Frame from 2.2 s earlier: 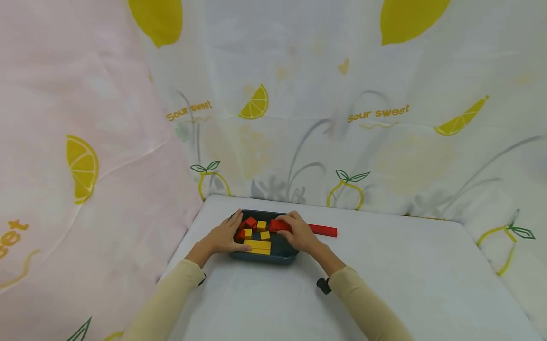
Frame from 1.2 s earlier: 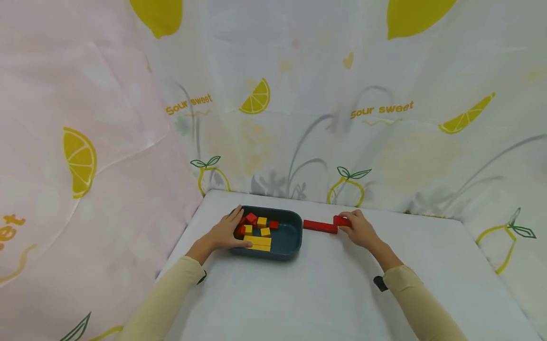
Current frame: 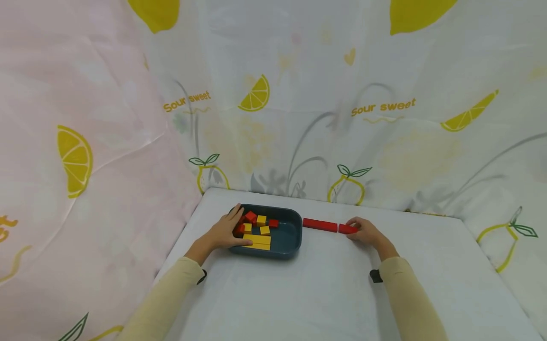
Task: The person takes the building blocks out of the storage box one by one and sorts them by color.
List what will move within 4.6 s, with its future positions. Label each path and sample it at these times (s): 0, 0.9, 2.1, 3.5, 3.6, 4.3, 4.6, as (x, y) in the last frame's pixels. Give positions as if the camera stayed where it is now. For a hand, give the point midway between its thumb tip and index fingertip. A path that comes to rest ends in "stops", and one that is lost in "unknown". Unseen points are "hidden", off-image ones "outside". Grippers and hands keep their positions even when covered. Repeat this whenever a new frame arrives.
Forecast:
right hand: (343, 232) (342, 231) (341, 231) (347, 225) (344, 218) (252, 225) (233, 227)

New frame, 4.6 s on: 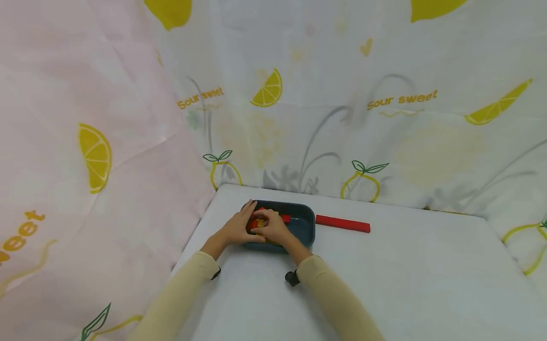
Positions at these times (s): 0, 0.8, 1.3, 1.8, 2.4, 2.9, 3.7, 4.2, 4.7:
red rectangular block: (254, 224) (252, 227) (253, 227) (256, 224) (261, 221) (265, 221) (282, 220) (306, 217) (353, 216)
right hand: (246, 223) (244, 228) (247, 228) (249, 224) (255, 224) (261, 223) (278, 221) (302, 220) (351, 220)

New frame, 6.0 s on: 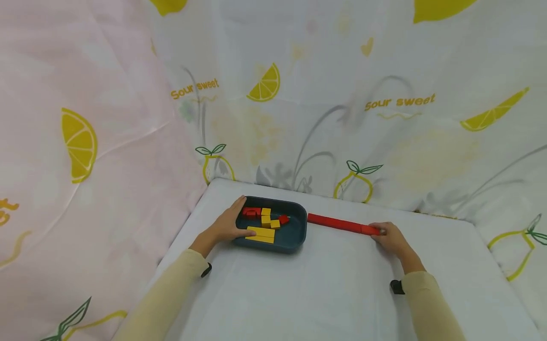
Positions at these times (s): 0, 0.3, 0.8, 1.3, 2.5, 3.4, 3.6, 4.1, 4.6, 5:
right hand: (368, 233) (367, 233) (366, 233) (366, 233) (360, 215) (251, 213) (250, 213) (249, 217) (250, 210) (250, 212)

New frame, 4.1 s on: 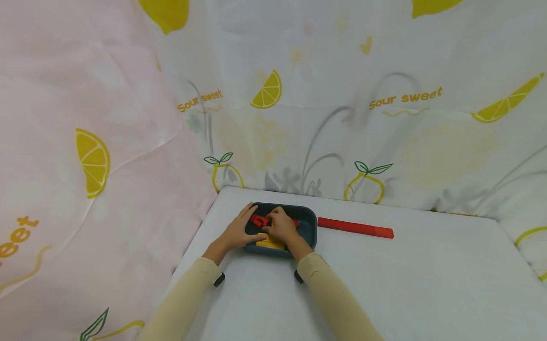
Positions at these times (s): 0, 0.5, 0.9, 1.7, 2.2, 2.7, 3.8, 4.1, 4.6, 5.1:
red arch block: (261, 220) (260, 215) (260, 215) (263, 215) (267, 213) (266, 216) (267, 215) (279, 210) (327, 204) (385, 212)
right hand: (259, 224) (259, 216) (260, 218) (262, 216) (263, 214) (264, 220) (263, 219) (274, 213) (322, 205) (384, 215)

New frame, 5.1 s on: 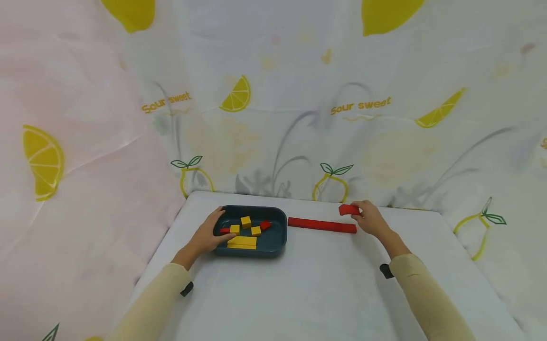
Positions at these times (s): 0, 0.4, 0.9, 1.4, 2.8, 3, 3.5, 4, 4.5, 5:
red arch block: (349, 209) (371, 223) (369, 227) hidden (366, 226) stops
right hand: (347, 212) (368, 227) (367, 229) unknown

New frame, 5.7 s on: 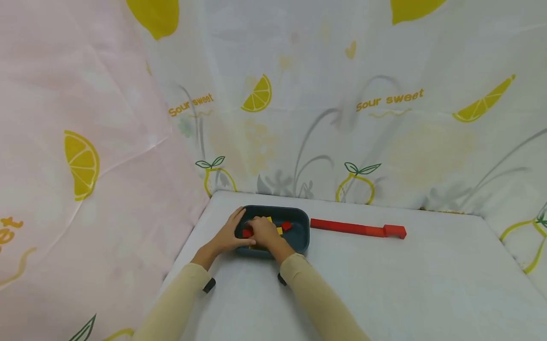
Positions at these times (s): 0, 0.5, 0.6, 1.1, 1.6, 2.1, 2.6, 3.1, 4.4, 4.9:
small red cube block: (247, 233) (248, 229) (248, 227) (248, 224) (250, 222) (249, 226) (295, 208) (355, 213) (413, 237) (411, 235)
right hand: (241, 235) (243, 229) (243, 230) (241, 224) (242, 222) (244, 226) (285, 210) (349, 217) (409, 239) (406, 236)

